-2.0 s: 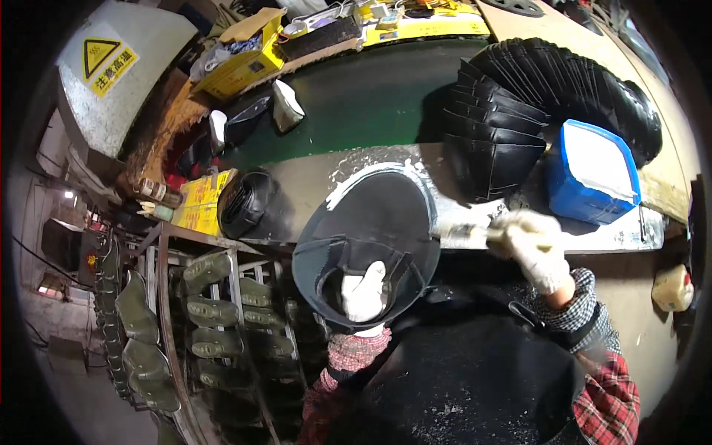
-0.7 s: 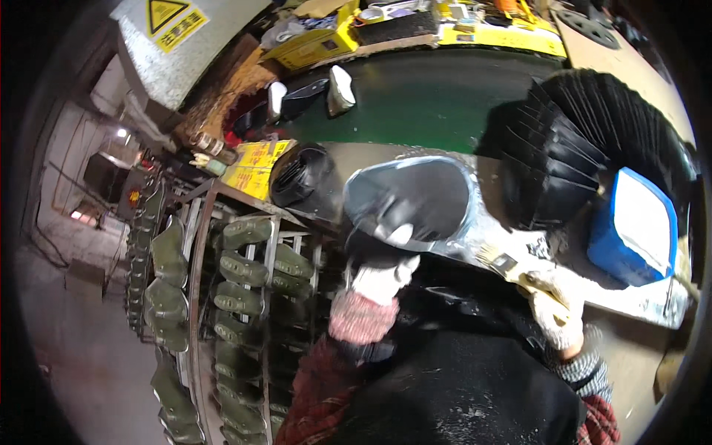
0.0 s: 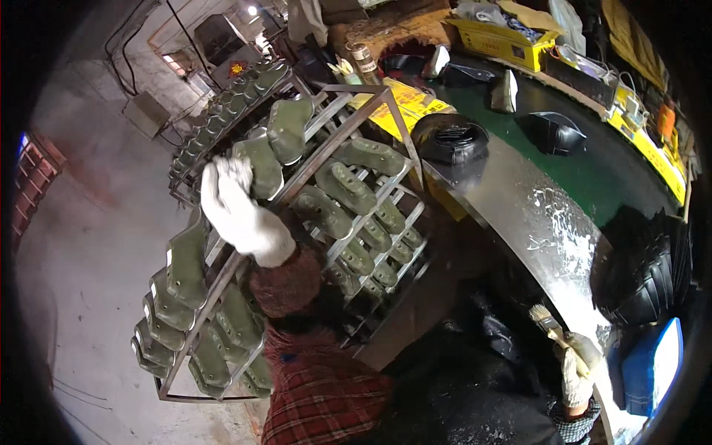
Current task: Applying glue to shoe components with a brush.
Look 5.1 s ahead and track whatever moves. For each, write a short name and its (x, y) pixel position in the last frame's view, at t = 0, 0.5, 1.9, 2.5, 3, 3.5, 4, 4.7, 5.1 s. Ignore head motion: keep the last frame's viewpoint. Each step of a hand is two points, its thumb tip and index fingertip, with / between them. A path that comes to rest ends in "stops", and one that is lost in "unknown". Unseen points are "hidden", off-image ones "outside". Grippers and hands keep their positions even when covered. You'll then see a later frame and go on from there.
wooden-handled glue brush: (556, 334) (587, 365) (548, 342) (567, 325) (574, 324) (600, 269) (574, 310) hidden hidden
green shoe last with white insole: (259, 165) (305, 103) (532, 294) (543, 303) (536, 296) (542, 295) (589, 138) stops
black leather shoe upper: (451, 141) (451, 141) (451, 141) (451, 141) (451, 141) (451, 141) (451, 141) (400, 105) (536, 268)
left hand: (225, 172)/(214, 162) (270, 115)/(282, 109) (476, 287)/(509, 318) (498, 286)/(526, 314) (488, 287)/(518, 309) (484, 287)/(511, 305) (504, 179)/(504, 173) (419, 133)/(420, 118) (527, 286)/(531, 271)
right hand: (565, 354)/(568, 342) (586, 383)/(594, 371) (571, 339)/(567, 330) (571, 331)/(566, 327) (585, 338)/(585, 326) (590, 286)/(591, 270) (571, 335)/(578, 319) unknown

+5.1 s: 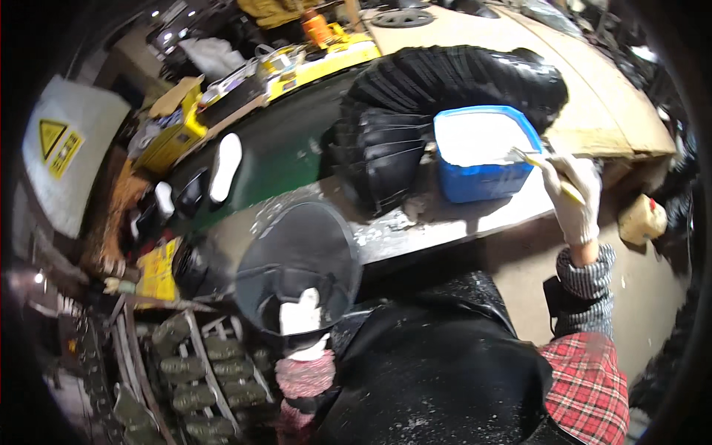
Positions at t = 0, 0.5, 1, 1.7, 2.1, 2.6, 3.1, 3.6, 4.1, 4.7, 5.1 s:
wooden-handled glue brush: (545, 169) (381, 226) (302, 360) (374, 263) (351, 256) (295, 276) (378, 229) (377, 255) (386, 270) (480, 194) (529, 138)
black leather shoe upper: (298, 270) (296, 283) (309, 249) (274, 263) (294, 252) (302, 286) (218, 174) stops
green shoe last with white insole: (147, 437) (147, 437) (147, 437) (147, 437) (147, 437) (147, 437) (147, 437) (131, 435) (138, 437) outside (303, 275)
left hand: (307, 288)/(303, 274) (311, 299)/(303, 284) (313, 282)/(312, 289) (297, 278)/(299, 277) (301, 274)/(300, 264) (310, 294)/(310, 284) (260, 203)/(261, 201) (150, 438)/(137, 441) outside (129, 442)/(122, 412) (266, 323)/(306, 289)
right hand: (547, 167)/(547, 166) (399, 217)/(389, 213) (320, 378)/(295, 352) (403, 276)/(386, 257) (385, 291)/(365, 268) (326, 307)/(306, 294) (393, 244)/(385, 223) (394, 259)/(390, 242) (405, 281)/(398, 264) (495, 215)/(495, 191) (527, 128)/(529, 132)

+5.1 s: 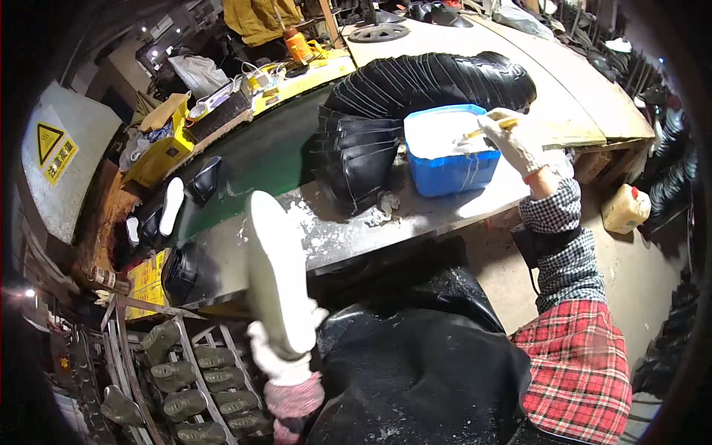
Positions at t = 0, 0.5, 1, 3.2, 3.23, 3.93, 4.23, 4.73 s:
wooden-handled glue brush: (486, 130) (310, 259) (278, 210) (385, 202) (399, 179) (465, 166) (302, 200) (239, 304)
green shoe last with white insole: (278, 273) (307, 293) (322, 286) (209, 176) stops
black leather shoe upper: (184, 274) (184, 274) (184, 274) (184, 274) (190, 271) (287, 273) (280, 285) (283, 244)
left hand: (246, 322)/(283, 290) (278, 324)/(324, 310) (290, 318)/(320, 298) (174, 276)/(166, 273) (167, 277)/(160, 276) (292, 291)/(291, 278) (290, 298)/(278, 278) (294, 275)/(291, 275)
right hand: (483, 121)/(486, 125) (310, 272)/(302, 256) (277, 206)/(286, 206) (394, 233)/(382, 211) (410, 211)/(403, 188) (469, 169)/(468, 161) (322, 213)/(313, 204) (253, 319)/(241, 294)

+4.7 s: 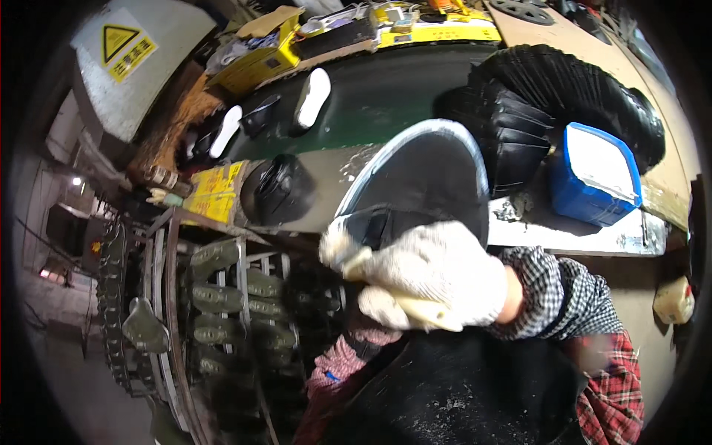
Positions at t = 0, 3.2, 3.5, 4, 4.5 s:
wooden-handled glue brush: (373, 273) (644, 206) (453, 242) (453, 161) (445, 310)
black leather shoe upper: (414, 200) (279, 111) stops
green shoe last with white insole: (145, 327) (434, 238) (410, 249) (427, 253) (417, 243)
left hand: (416, 239)/(413, 238) (393, 275)/(430, 272) (372, 271)/(426, 279) (383, 270)/(425, 266) (380, 259)/(414, 252)
right hand: (388, 299)/(376, 259) (650, 199)/(650, 183) (471, 250)/(460, 226) (457, 153)/(453, 154) (466, 320)/(457, 302)

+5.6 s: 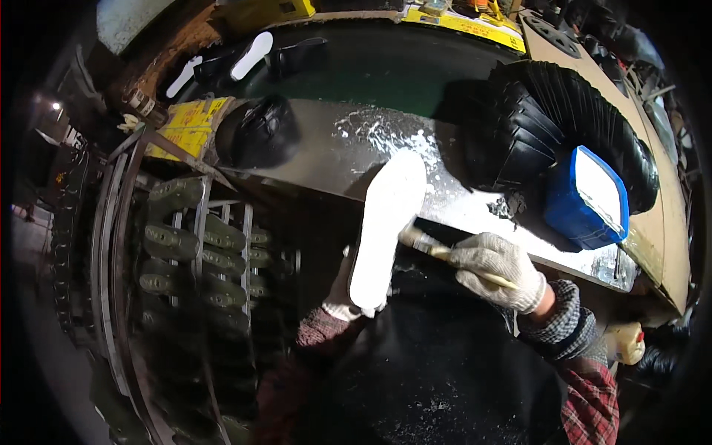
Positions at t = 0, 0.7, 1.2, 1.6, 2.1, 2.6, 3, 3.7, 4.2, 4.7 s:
wooden-handled glue brush: (451, 256) (483, 209) (500, 254) (622, 226) (624, 229) (557, 189) (497, 202) (502, 271) (563, 171) (487, 233)
green shoe last with white insole: (386, 228) (332, 85) (337, 37) stops
black leather shoe upper: (259, 133) (259, 133) (259, 133) (347, 160) (359, 154) (379, 211) (356, 202) (407, 162) (354, 189) (374, 116)
left hand: (344, 244)/(383, 244) (337, 97)/(321, 84) (238, 124)/(229, 107) (353, 210)/(350, 188) (346, 162)/(339, 136) (379, 234)/(384, 237) (362, 219)/(357, 195) (388, 177)/(397, 174) (366, 213)/(367, 191) (393, 130)/(389, 112)
right hand: (466, 266)/(453, 255) (506, 230)/(505, 216) (484, 265)/(479, 241) (613, 243)/(620, 224) (625, 223)/(626, 225) (565, 210)/(562, 185) (516, 197)/(504, 194) (520, 296)/(512, 275) (572, 187)/(569, 172) (496, 259)/(499, 234)

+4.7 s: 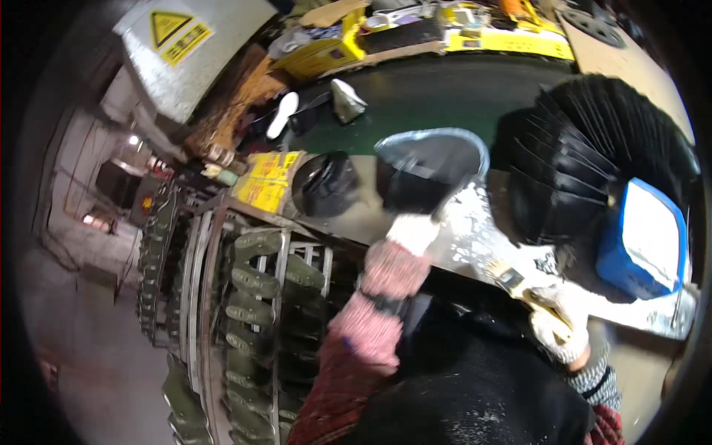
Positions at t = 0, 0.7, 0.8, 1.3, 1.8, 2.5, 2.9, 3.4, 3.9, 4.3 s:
wooden-handled glue brush: (525, 293) (503, 293) (518, 253) (453, 227) (443, 236) (400, 264) (660, 275) (677, 274) (481, 293) (471, 280)
black leather shoe upper: (428, 169) (377, 114) stops
green shoe last with white insole: hidden hidden hidden hidden hidden hidden (344, 229) (434, 257) (446, 278) (450, 281)
left hand: (441, 188)/(436, 169) (370, 345)/(367, 337) (380, 347)/(375, 343) (400, 301)/(396, 298) (401, 291)/(397, 291) (374, 248)/(384, 241) (341, 288)/(372, 279) (405, 279)/(441, 291) (405, 295)/(453, 303) (410, 296)/(454, 293)
right hand: (532, 319)/(535, 294) (523, 320)/(522, 301) (520, 305)/(519, 285) (430, 281)/(429, 274) (417, 276)/(424, 274) (403, 302)/(400, 292) (649, 284)/(663, 264) (678, 266)/(677, 268) (481, 307)/(484, 277) (480, 269)/(478, 272)

